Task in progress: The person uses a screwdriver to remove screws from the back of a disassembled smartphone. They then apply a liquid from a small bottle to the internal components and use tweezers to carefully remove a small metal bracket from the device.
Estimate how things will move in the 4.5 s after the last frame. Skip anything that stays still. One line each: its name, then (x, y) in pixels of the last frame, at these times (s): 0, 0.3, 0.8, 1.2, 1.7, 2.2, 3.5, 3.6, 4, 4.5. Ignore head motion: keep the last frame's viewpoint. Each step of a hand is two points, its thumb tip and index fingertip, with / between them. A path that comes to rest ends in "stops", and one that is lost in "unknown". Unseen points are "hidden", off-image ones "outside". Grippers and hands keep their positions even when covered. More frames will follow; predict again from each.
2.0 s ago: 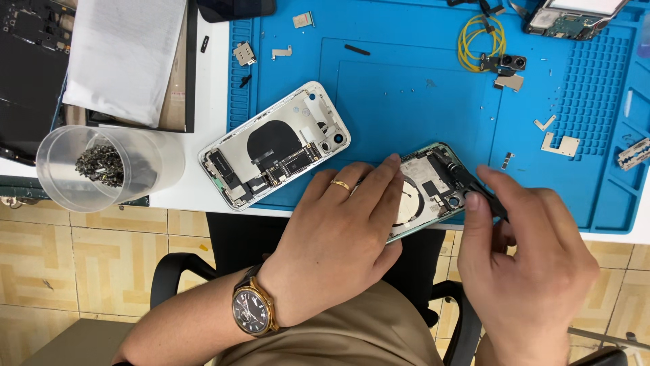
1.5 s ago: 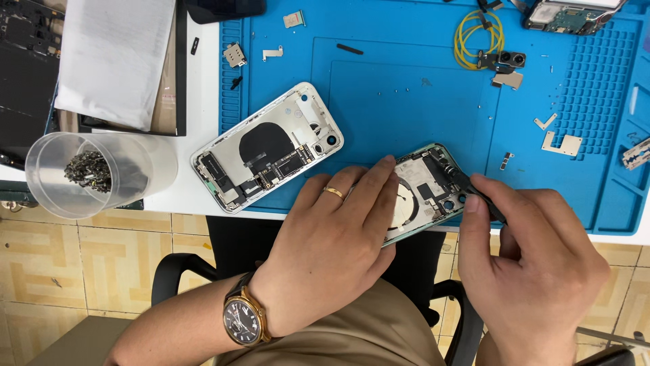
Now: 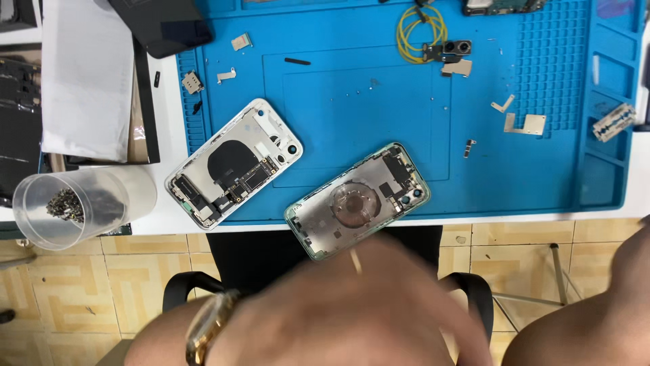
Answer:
blue screwdriver: hidden (641, 59) outside (586, 166) (487, 180) (459, 164) (402, 166) stops

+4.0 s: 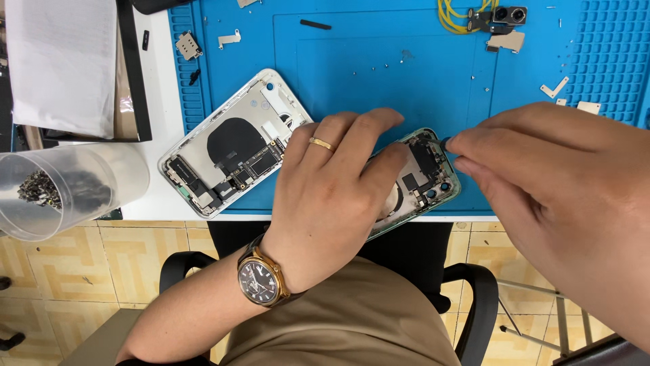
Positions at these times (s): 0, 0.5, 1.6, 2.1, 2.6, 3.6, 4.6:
blue screwdriver: (449, 144) (450, 145) (446, 144) (445, 145) (445, 145) hidden (484, 21)
left hand: (383, 154)/(397, 158) (392, 153)/(402, 154) (391, 151)/(401, 156) (392, 151)/(400, 154) (394, 150)/(399, 155) (395, 155)/(398, 156) (312, 57)/(338, 6)
right hand: (470, 176)/(453, 143) (465, 180)/(447, 144) (463, 180)/(446, 144) (460, 178)/(447, 146) (461, 184)/(445, 145) (451, 190)/(436, 128) (441, 44)/(438, 31)

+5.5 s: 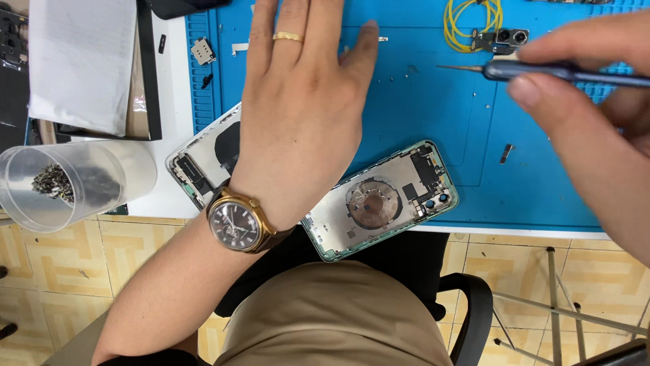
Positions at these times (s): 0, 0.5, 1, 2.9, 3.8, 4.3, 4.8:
green phone housing: (376, 201) (390, 189) (390, 199) (394, 192) (399, 192) stops
black screwdriver: hidden hidden hidden hidden (482, 208) (562, 246) (533, 176)
blue screwdriver: (559, 73) outside outside hidden hidden hidden hidden
left hand: (342, 55)/(367, 27) (409, 268)/(387, 188) (402, 243)/(395, 175) (415, 232)/(408, 168) (426, 232)/(414, 164) stops

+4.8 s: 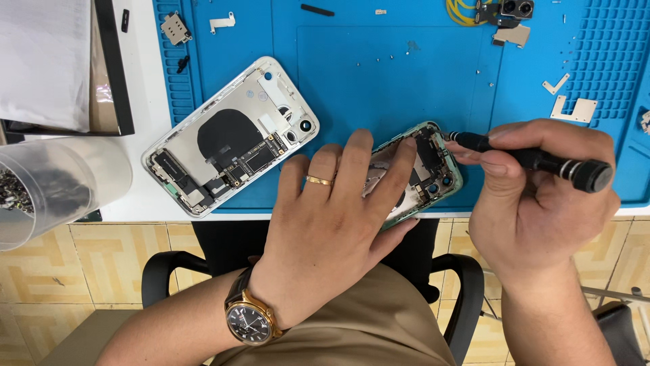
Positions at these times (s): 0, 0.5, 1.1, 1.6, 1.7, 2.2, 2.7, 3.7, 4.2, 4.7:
green phone housing: (391, 180) (391, 183) (391, 183) (385, 186) (383, 187) (374, 193) (380, 192) stops
black screwdriver: (528, 159) (520, 157) (518, 154) (511, 133) (503, 144) (487, 137) (448, 145) (519, 116) (499, 165) (498, 162)
left hand: (420, 218)/(407, 148) (416, 220)/(405, 149) (415, 222)/(405, 149) (408, 226)/(398, 153) (407, 226)/(397, 155) (425, 279)/(379, 174) (358, 98)/(381, 85) (399, 147)/(408, 92) (417, 200)/(402, 138) (413, 198)/(402, 138)
right hand: (503, 164)/(503, 144) (489, 166)/(500, 140) (472, 156)/(492, 138) (466, 147)/(494, 118) (459, 151)/(518, 165) (460, 171)/(435, 129) (458, 185)/(451, 130) (494, 135)/(496, 105) (477, 202)/(472, 158) (472, 198)/(470, 149)

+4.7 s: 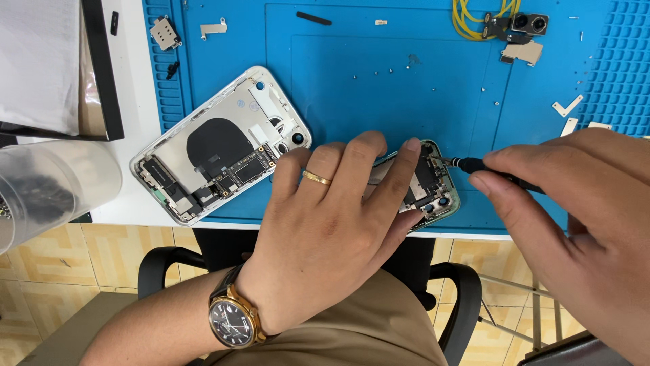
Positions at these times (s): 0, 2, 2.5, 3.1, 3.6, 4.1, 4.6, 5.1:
green phone housing: (386, 198) (370, 204) (370, 204) (370, 204) (370, 204) (372, 200) (368, 204) (366, 200)
black screwdriver: (516, 178) (458, 160) (540, 98) (543, 15) (585, 94) (532, 189) (528, 183) (585, 180)
right hand: (485, 215)/(485, 162) (477, 187)/(455, 151) (511, 112)/(511, 83) (503, 15)/outside (562, 107)/(572, 86) (487, 197)/(496, 219) (503, 203)/(507, 189) (577, 197)/(584, 180)

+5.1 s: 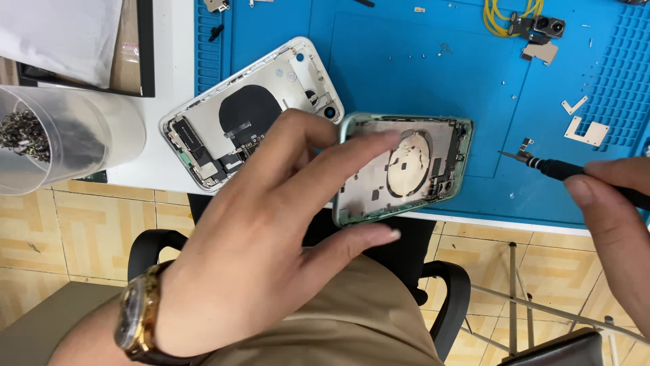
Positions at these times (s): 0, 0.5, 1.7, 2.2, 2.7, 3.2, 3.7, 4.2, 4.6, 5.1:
green phone housing: (402, 168) (606, 123) hidden hidden hidden hidden hidden hidden hidden hidden
left hand: (379, 229)/(385, 130) (446, 136)/(482, 87) (516, 74)/(566, 16) (516, 60)/(561, 4) (548, 20)/outside (529, 31)/outside (522, 36)/outside (512, 38)/outside (511, 39)/outside (511, 28)/outside

